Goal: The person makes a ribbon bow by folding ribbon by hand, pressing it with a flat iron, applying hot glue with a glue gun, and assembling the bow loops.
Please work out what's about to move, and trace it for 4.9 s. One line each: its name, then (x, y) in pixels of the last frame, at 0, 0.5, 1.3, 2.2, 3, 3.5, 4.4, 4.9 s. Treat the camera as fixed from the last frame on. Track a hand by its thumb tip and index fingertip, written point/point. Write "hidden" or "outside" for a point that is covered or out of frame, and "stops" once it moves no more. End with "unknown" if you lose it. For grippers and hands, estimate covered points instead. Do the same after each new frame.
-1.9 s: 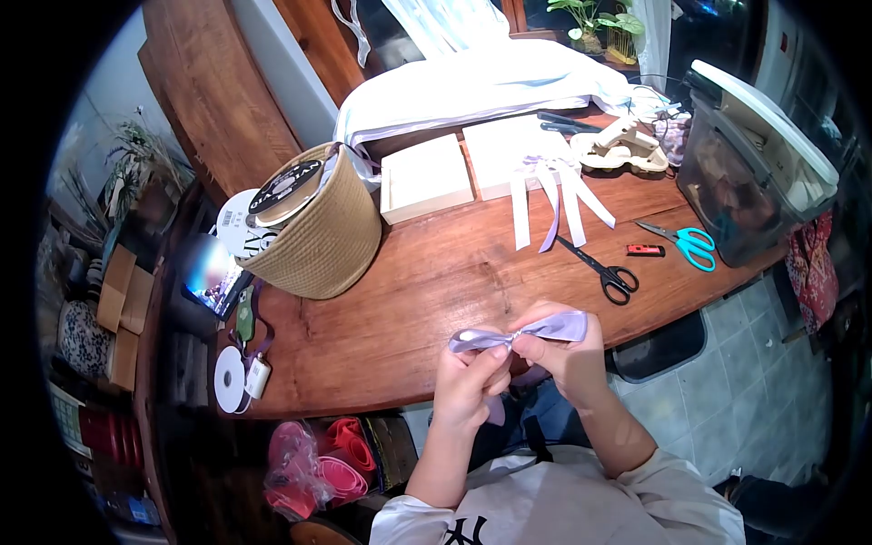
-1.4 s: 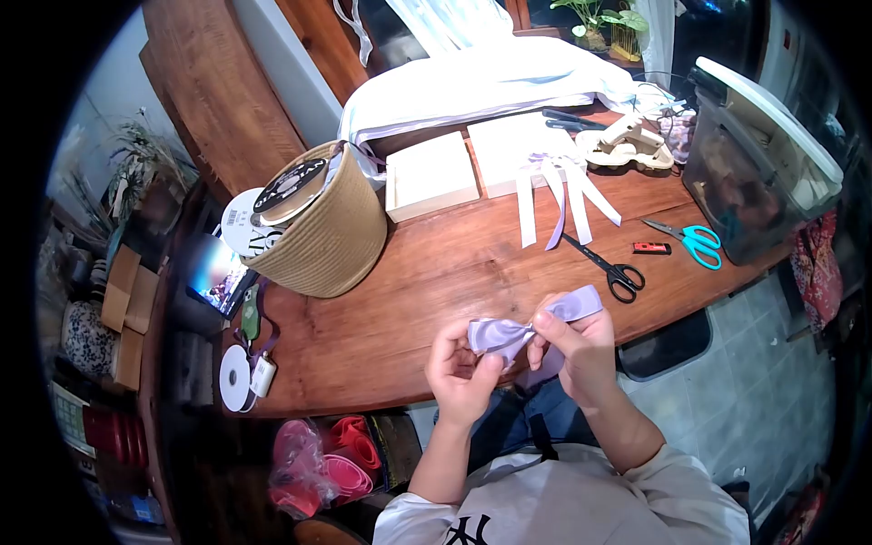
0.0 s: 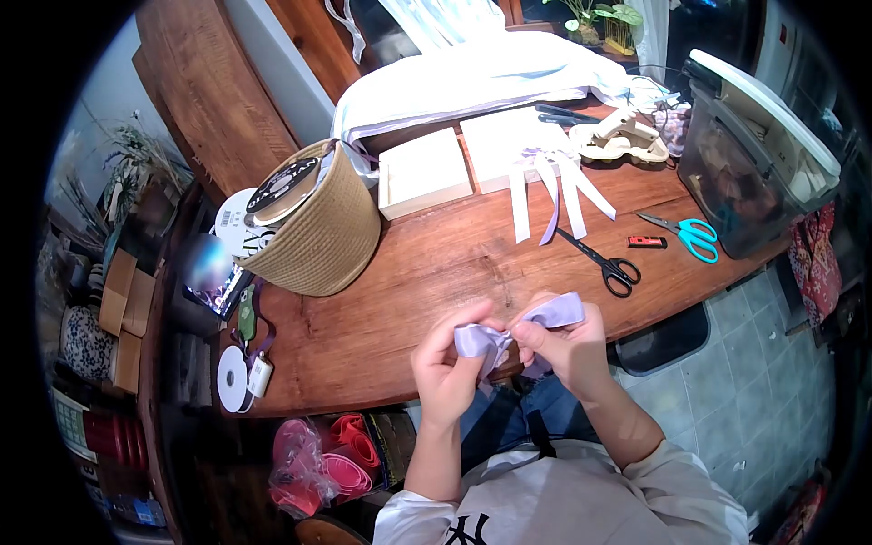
large lavender ribbon bow: (510, 331) (476, 322) (516, 329) (515, 329) (505, 324) (498, 321) (497, 316) (520, 304)
left hand: (481, 332)/(482, 308) (441, 303)/(452, 295) (463, 323)/(474, 316) (433, 316)/(465, 337) (471, 304)/(469, 294) (482, 325)/(479, 325) (480, 327)/(476, 339) (496, 324)/(489, 317)
right hand: (518, 327)/(517, 324) (543, 318)/(541, 271) (549, 294)/(528, 280) (566, 287)/(550, 311) (536, 281)/(522, 289) (536, 303)/(527, 302) (533, 287)/(520, 295) (547, 275)/(535, 278)

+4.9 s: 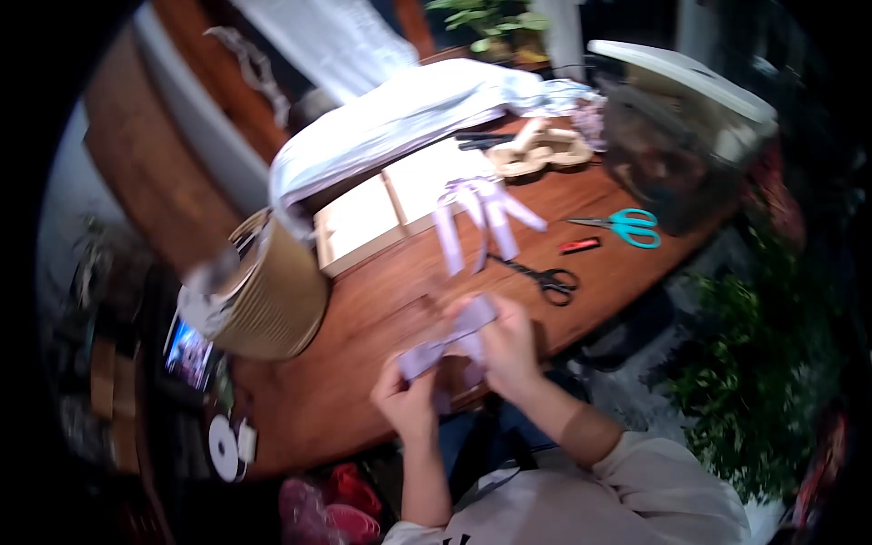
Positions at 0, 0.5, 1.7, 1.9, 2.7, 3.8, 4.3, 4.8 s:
large lavender ribbon bow: (448, 339) (441, 356) (437, 401) (439, 339) (379, 370) (314, 301) (340, 321) (350, 313)
medium lavender ribbon bow: (473, 192) (473, 192) (473, 192) (473, 192) (471, 186) (369, 287) (401, 305) (400, 289)
left hand: (434, 361)/(426, 356) (412, 360)/(409, 350) (367, 393)/(391, 392) (411, 360)/(408, 340) (374, 376)/(369, 368) (319, 300)/(319, 288) (360, 327)/(350, 305) (361, 314)/(353, 304)
right hand: (465, 308)/(454, 314) (452, 322)/(441, 327) (486, 346)/(468, 349) (472, 288)/(457, 299) (472, 171)/(466, 161) (349, 305)/(330, 307) (367, 329)/(351, 325) (394, 288)/(363, 252)

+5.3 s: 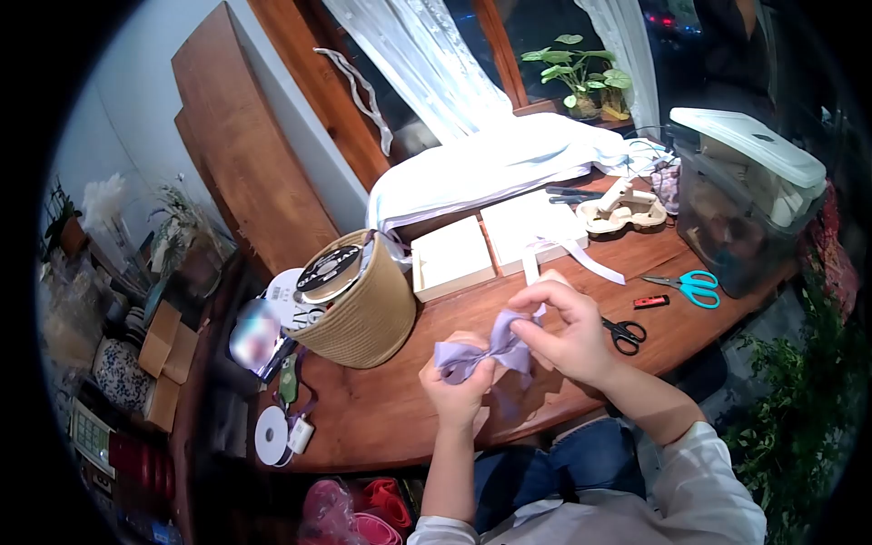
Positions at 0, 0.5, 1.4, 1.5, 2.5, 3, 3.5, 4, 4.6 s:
large lavender ribbon bow: (485, 356) (491, 390) (479, 396) (483, 391) (480, 393) (496, 388) (492, 362) (487, 338) (493, 339)
medium lavender ribbon bow: (510, 346) (517, 384) (503, 388) (506, 383) (508, 390) (519, 386) (514, 362) (510, 341) (517, 345)
small lavender ribbon bow: (549, 241) (560, 240) (523, 190) (506, 201) (494, 366) (508, 365) (488, 335) (489, 320) (497, 319)
left hand: (492, 357)/(480, 346) (494, 393)/(483, 385) (484, 400)/(474, 391) (488, 395)/(477, 385) (480, 397)/(471, 382) (496, 394)/(488, 379) (496, 367)/(487, 354) (490, 341)/(485, 336) (496, 339)/(488, 335)
right hand: (519, 325)/(516, 302) (558, 222)/(559, 220) (524, 196)/(525, 193) (513, 202)/(506, 200) (511, 350)/(501, 327) (519, 353)/(513, 347) (506, 359)/(507, 350) (525, 294)/(515, 288) (523, 319)/(515, 301)

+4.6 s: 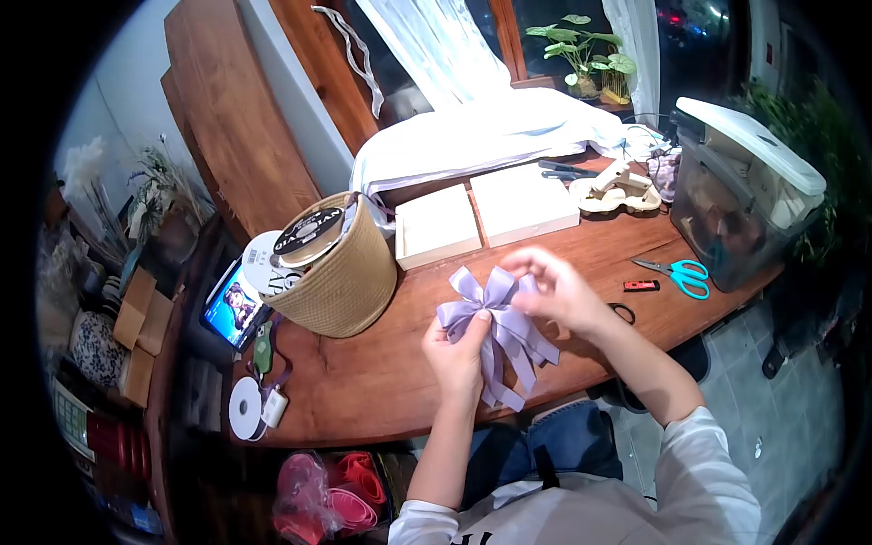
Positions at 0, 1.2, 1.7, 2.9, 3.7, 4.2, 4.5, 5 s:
large lavender ribbon bow: (482, 311) (499, 319) (527, 329) (521, 340) (525, 341) (520, 341) (498, 337) (463, 317)
medium lavender ribbon bow: (510, 319) (519, 316) (545, 312) (534, 320) (537, 324) (540, 325) (519, 326) (484, 300)
cream hot glue gun: (612, 177) (612, 177) (612, 177) (612, 177) (612, 177) (612, 177) (611, 174) (601, 148)
cardboard cup holder tray: (616, 198) (616, 198) (616, 198) (616, 198) (616, 198) (616, 198) (616, 198) (544, 158)
left hand: (485, 311)/(476, 306) (501, 324)/(493, 318) (527, 335)/(519, 322) (520, 351)/(514, 331) (504, 341)/(506, 331) (521, 354)/(510, 339) (498, 348)/(484, 336) (465, 325)/(451, 316)
right hand: (517, 291)/(509, 272) (515, 319)/(519, 302) (545, 334)/(542, 336) (536, 349)/(540, 333) (536, 342)/(543, 331) (564, 323)/(565, 318) (636, 184)/(636, 166) (608, 160)/(607, 145)

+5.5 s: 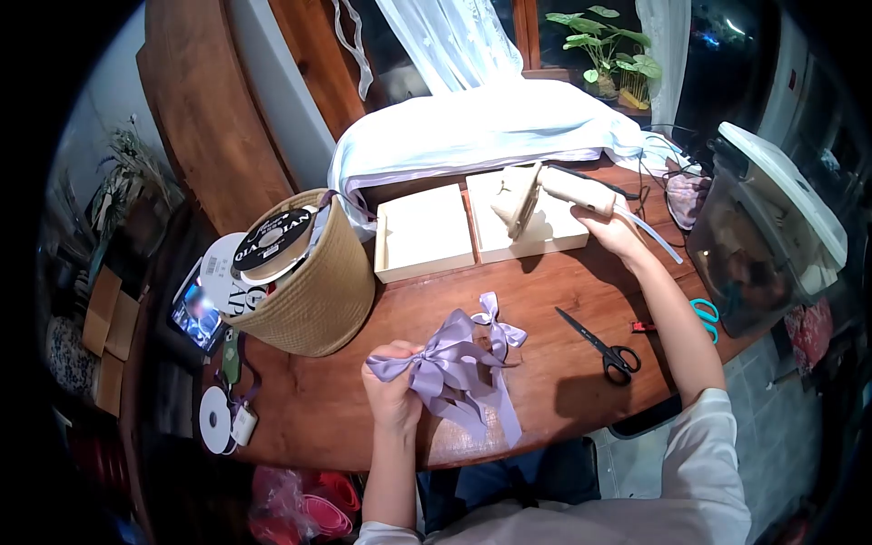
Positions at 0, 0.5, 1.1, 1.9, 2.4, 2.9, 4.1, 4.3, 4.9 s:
large lavender ribbon bow: (421, 358) (430, 317) (450, 332) (456, 339) (462, 341) (464, 340) (475, 326) stops
medium lavender ribbon bow: (450, 345) (457, 306) (475, 329) (484, 336) (487, 341) (492, 335) (493, 307) stops
cream hot glue gun: (578, 191) (526, 164) (507, 174) (642, 96) (659, 158) (657, 95) (550, 329) stops
cardboard cup holder tray: (518, 199) (490, 195) (465, 223) (578, 174) (646, 235) (604, 261) stops
left hand: (419, 366)/(406, 353) (426, 326)/(419, 314) (445, 341)/(440, 328) (449, 346)/(444, 333) (453, 340)/(450, 329) (461, 346)/(456, 333) (477, 331)/(461, 322) (476, 333)/(459, 324) (466, 334)/(461, 332)
right hand: (573, 212)/(573, 199) (541, 185)/(541, 176) (506, 189)/(514, 168) (639, 141)/(629, 118) (672, 187)/(666, 172) (662, 121)/(661, 118) (542, 351)/(533, 314) (541, 352)/(536, 314) (544, 349)/(540, 322)

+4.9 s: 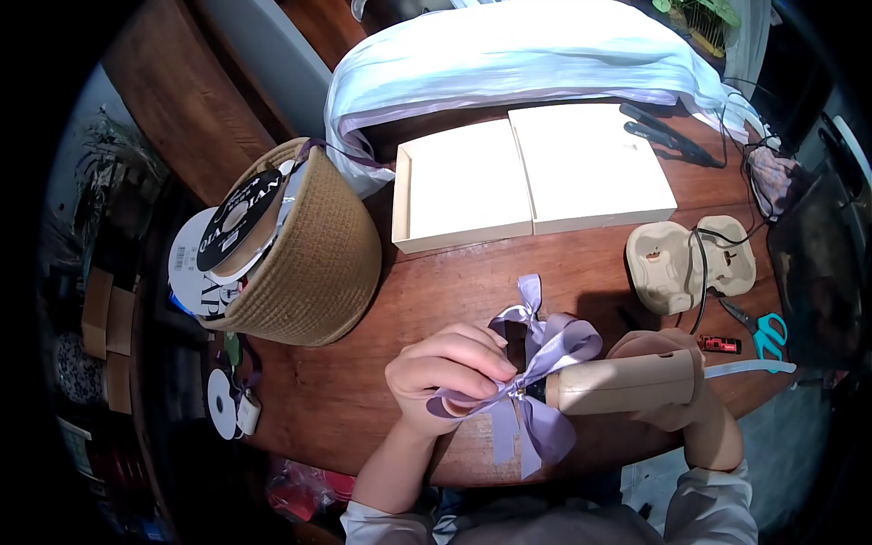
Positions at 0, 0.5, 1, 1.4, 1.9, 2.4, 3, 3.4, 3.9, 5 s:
large lavender ribbon bow: (514, 391) (512, 391) (513, 388) (513, 387) (510, 385) (490, 368) (493, 364) (505, 367) stops
medium lavender ribbon bow: (546, 354) (546, 352) (546, 349) (546, 348) (544, 349) (526, 339) (530, 345) (543, 350) stops
cream hot glue gun: (623, 384) (622, 387) (623, 385) (624, 383) (624, 379) (752, 291) (733, 228) (699, 219) (699, 217) (701, 257)
left hand: (498, 402)/(490, 392) (491, 402)/(489, 390) (499, 397)/(491, 387) (498, 397)/(491, 387) (497, 394)/(487, 385) (496, 379)/(472, 367) (494, 374)/(470, 365) (501, 379)/(479, 371) (505, 382)/(484, 372) (505, 384)/(486, 371)
right hand: (609, 413)/(611, 375) (610, 417)/(611, 381) (610, 414)/(606, 387) (606, 413)/(614, 373) (609, 411)/(611, 371) (767, 325)/(738, 259) (748, 254)/(744, 227) (714, 237)/(708, 215) (716, 239)/(713, 215) (753, 300)/(757, 302)

